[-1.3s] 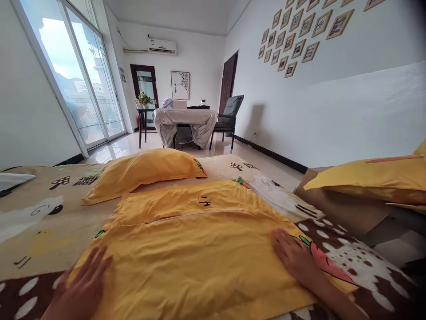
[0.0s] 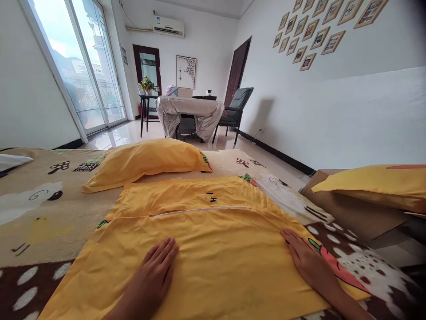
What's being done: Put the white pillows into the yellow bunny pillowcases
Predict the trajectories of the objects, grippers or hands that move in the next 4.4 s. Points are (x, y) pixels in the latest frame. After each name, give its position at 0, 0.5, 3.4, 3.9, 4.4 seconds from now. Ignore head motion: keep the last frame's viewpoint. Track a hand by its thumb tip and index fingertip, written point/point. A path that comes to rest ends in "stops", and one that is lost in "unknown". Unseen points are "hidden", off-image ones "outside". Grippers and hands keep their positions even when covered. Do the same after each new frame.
yellow bunny pillowcase: (200, 244) (200, 244) (198, 217) stops
left hand: (168, 267)/(181, 246) (164, 247)/(169, 228) (135, 176)/(135, 177) (127, 179)/(127, 178) (126, 179)/(128, 178)
right hand: (288, 246)/(280, 233) (222, 233)/(214, 220) (250, 173)/(251, 172) (255, 168)/(260, 171) (252, 172)/(255, 172)

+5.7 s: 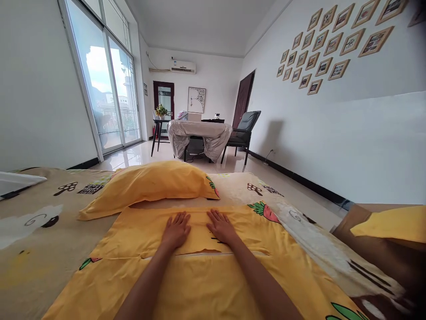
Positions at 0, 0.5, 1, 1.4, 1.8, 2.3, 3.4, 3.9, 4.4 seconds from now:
yellow bunny pillowcase: (200, 276) (194, 275) (197, 278) (193, 279) (194, 279) (196, 280) (194, 281) (198, 281) outside
left hand: (188, 225)/(188, 215) (136, 226)/(134, 216) unknown
right hand: (209, 223)/(208, 212) (248, 220)/(250, 210) (194, 225)/(190, 214) (202, 223)/(204, 212) (244, 222)/(247, 213) (200, 229)/(198, 219) (277, 247)/(271, 238) outside/(324, 298) outside/(272, 307)

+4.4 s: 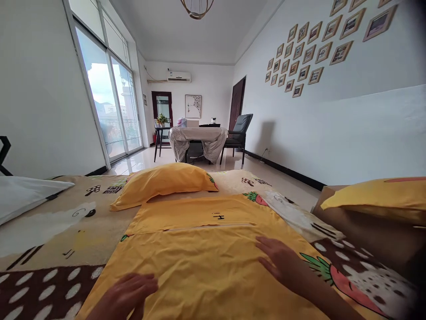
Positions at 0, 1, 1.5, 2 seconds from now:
yellow bunny pillowcase: (203, 256) (208, 252) (205, 252) (212, 250)
left hand: (153, 286)/(167, 278) (199, 250)/(197, 255) (214, 225)/(212, 214) (201, 204)/(201, 201)
right hand: (260, 259)/(253, 247) (207, 241)/(206, 229) (208, 263)/(211, 251) (209, 280)/(214, 287)

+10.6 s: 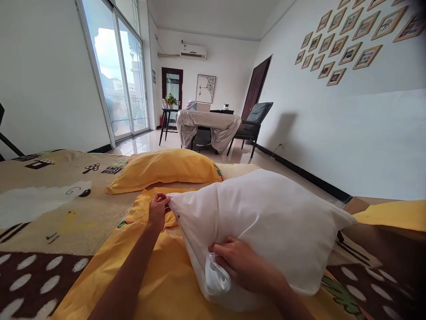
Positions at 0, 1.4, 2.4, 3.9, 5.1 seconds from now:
white pillow: (260, 231) (265, 235) (278, 230) (283, 231) (284, 228)
left hand: (171, 198)/(164, 198) (200, 203)/(192, 205) (236, 237)/(246, 226) (237, 252)/(234, 223) (224, 247)/(229, 241)
right hand: (216, 257)/(214, 263) (231, 274)/(238, 288) (246, 230)/(241, 239) (282, 213)/(275, 214) (297, 211)/(288, 210)

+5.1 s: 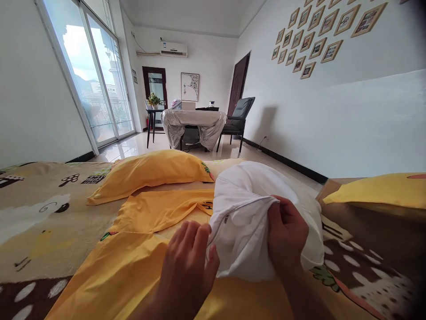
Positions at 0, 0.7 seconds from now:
left hand: (206, 245)/(212, 238) (207, 249)/(202, 259)
right hand: (271, 200)/(265, 200) (263, 202)/(258, 202)

